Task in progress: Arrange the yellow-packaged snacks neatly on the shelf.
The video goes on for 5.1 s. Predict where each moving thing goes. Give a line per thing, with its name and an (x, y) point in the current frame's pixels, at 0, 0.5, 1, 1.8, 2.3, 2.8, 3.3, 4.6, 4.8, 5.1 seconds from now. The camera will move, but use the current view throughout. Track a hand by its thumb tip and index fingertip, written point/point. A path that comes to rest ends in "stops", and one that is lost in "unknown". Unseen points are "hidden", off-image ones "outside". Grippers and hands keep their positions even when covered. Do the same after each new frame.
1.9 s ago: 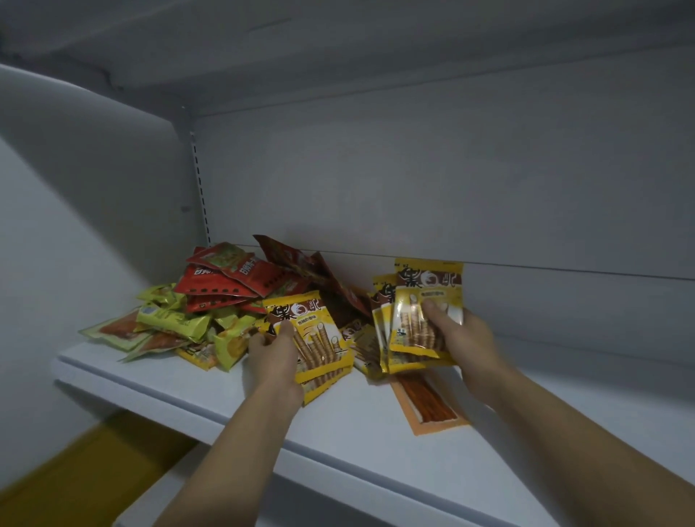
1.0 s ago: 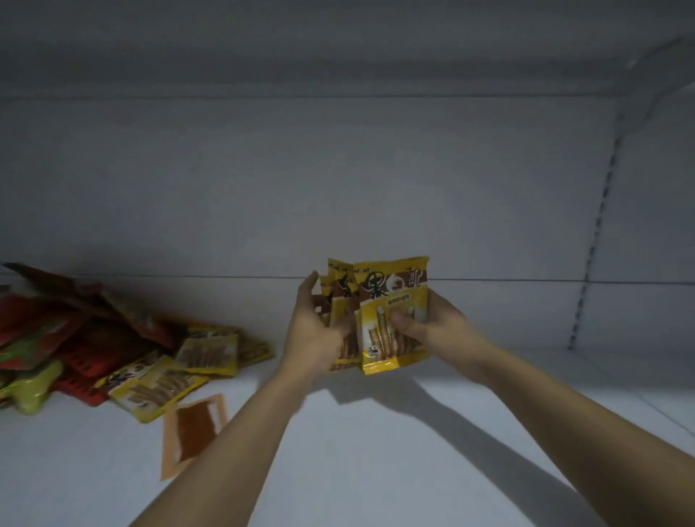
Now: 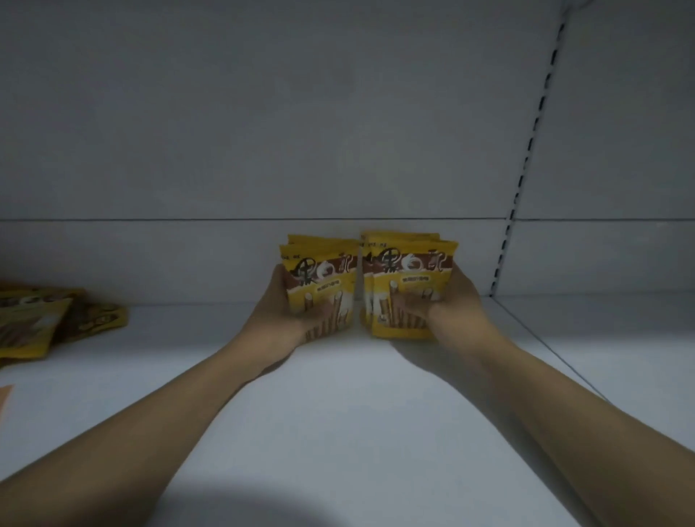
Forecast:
stack of yellow wafer-stick packets: (369, 286) (369, 289) (383, 282) outside outside outside outside (644, 279) (648, 284) (651, 291)
left hand: (333, 304)/(313, 268) (335, 302)/(309, 267) (364, 276)/(367, 260) outside outside outside outside (679, 269)/(630, 271) (679, 277)/(641, 276) (680, 288)/(652, 283)
right hand: (389, 296)/(403, 264) (398, 302)/(413, 271) (412, 307)/(409, 284) outside outside outside outside outside outside/(680, 313) outside/(690, 307)

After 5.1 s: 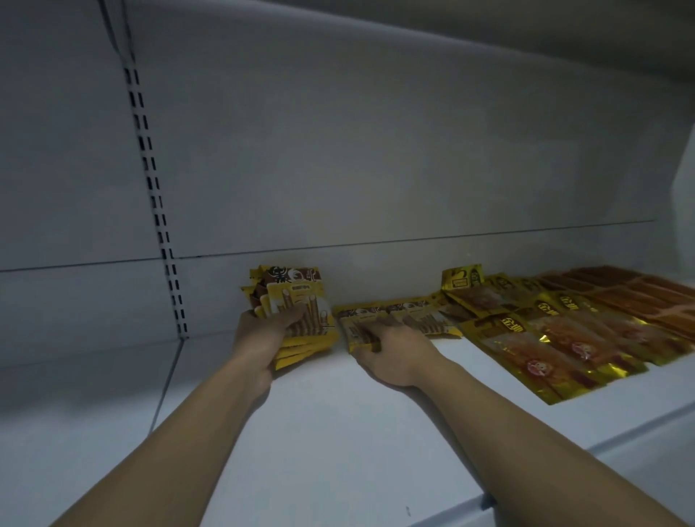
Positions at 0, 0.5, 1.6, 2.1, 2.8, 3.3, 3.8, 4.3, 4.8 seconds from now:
stack of yellow wafer-stick packets: (291, 315) (306, 317) (253, 330) (250, 327) (267, 338) (282, 320) (317, 333) (297, 316) (278, 318)
left hand: (307, 310)/(301, 306) (320, 311)/(322, 315) (260, 320)/(248, 324) (256, 316)/(247, 322) (259, 322)/(265, 330) (276, 307)/(283, 310) (314, 320)/(318, 320) (288, 296)/(286, 302) (279, 309)/(284, 309)
right hand: (355, 345)/(358, 322) (333, 305)/(340, 282) (304, 359)/(313, 342) (308, 357)/(316, 331) (298, 356)/(298, 355) (384, 279)/(375, 271) (403, 307)/(406, 311) (321, 277)/(329, 290) (311, 310)/(319, 298)

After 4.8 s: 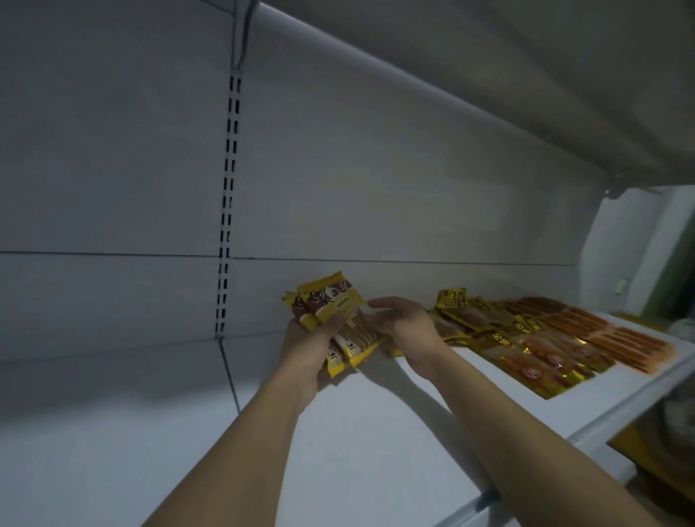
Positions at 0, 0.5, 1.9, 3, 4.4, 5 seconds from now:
stack of yellow wafer-stick packets: (335, 323) (338, 330) (479, 382) (475, 366) hidden hidden
left hand: (345, 315)/(344, 315) (348, 321)/(343, 319) (489, 388)/(460, 369) (492, 405)/(464, 367) unknown
right hand: (363, 317)/(368, 307) (415, 308)/(417, 310) (491, 394)/(478, 375) (487, 379)/(467, 350) unknown

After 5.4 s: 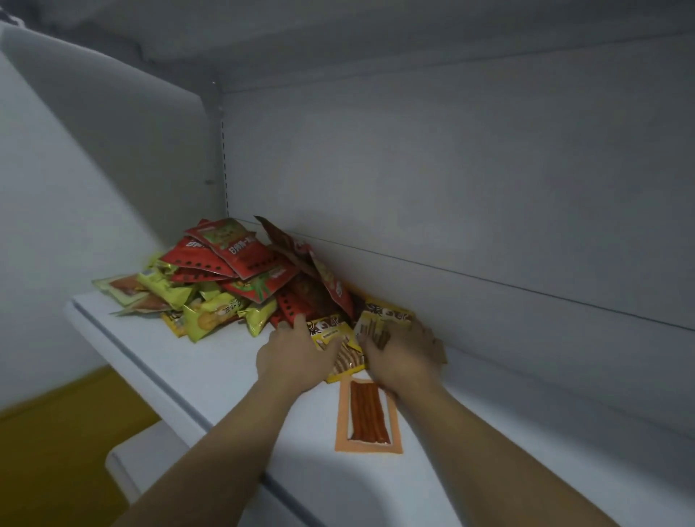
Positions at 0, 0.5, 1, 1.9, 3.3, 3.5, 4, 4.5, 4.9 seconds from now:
yellow wafer-stick packet: (338, 348) (331, 340) (330, 314) (369, 314) hidden hidden hidden hidden hidden
yellow wafer-stick packet: (382, 325) (375, 325) (380, 308) (424, 305) hidden hidden hidden hidden hidden
left hand: (339, 333)/(303, 316) (346, 335)/(329, 297) (327, 319)/(335, 313) (378, 336)/(374, 315) unknown
right hand: (361, 332)/(385, 329) (361, 338)/(389, 314) (402, 314)/(400, 292) (464, 321)/(456, 317) unknown

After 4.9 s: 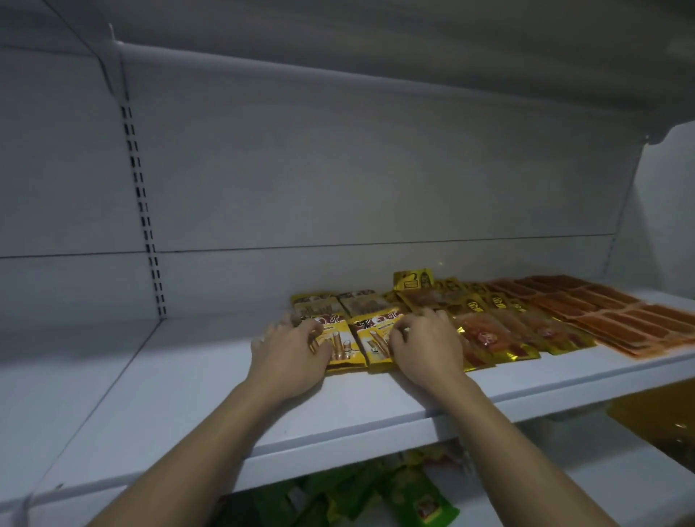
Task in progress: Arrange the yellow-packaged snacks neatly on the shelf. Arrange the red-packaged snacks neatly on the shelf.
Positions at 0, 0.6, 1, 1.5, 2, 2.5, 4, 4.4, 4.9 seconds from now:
yellow wafer-stick packet: (382, 336) (386, 335) (391, 337) (402, 347) hidden hidden hidden hidden hidden
left hand: (330, 337)/(321, 324) (350, 359)/(338, 334) (353, 361)/(341, 334) (252, 354)/(243, 315) outside outside unknown
right hand: (395, 323)/(396, 322) (363, 350)/(371, 332) (368, 351)/(372, 333) (257, 341)/(278, 283) outside outside unknown

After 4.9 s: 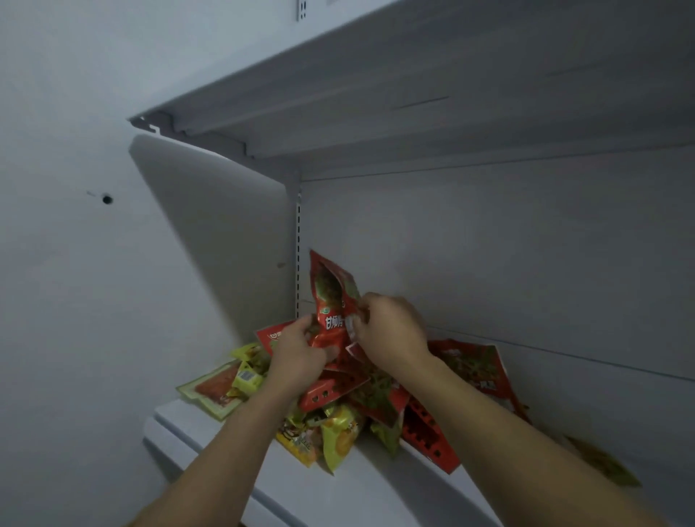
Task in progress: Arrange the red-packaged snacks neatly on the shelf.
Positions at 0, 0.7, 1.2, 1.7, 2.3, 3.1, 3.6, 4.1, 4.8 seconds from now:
bunch of red snack packets: (333, 308) (362, 313) (394, 290) (379, 307) (440, 315) (418, 385) (471, 333) outside hidden
left hand: (340, 350)/(336, 324) (357, 335)/(354, 318) (304, 334)/(282, 302) (327, 354)/(283, 308) (348, 317)/(354, 318) (372, 368)/(371, 337) (416, 299)/(411, 309) outside unknown
right hand: (357, 308)/(362, 316) (354, 323)/(389, 285) (376, 302)/(396, 286) (368, 315)/(378, 307) (431, 314)/(439, 311) (410, 381)/(424, 372) (470, 335)/(479, 327) outside unknown

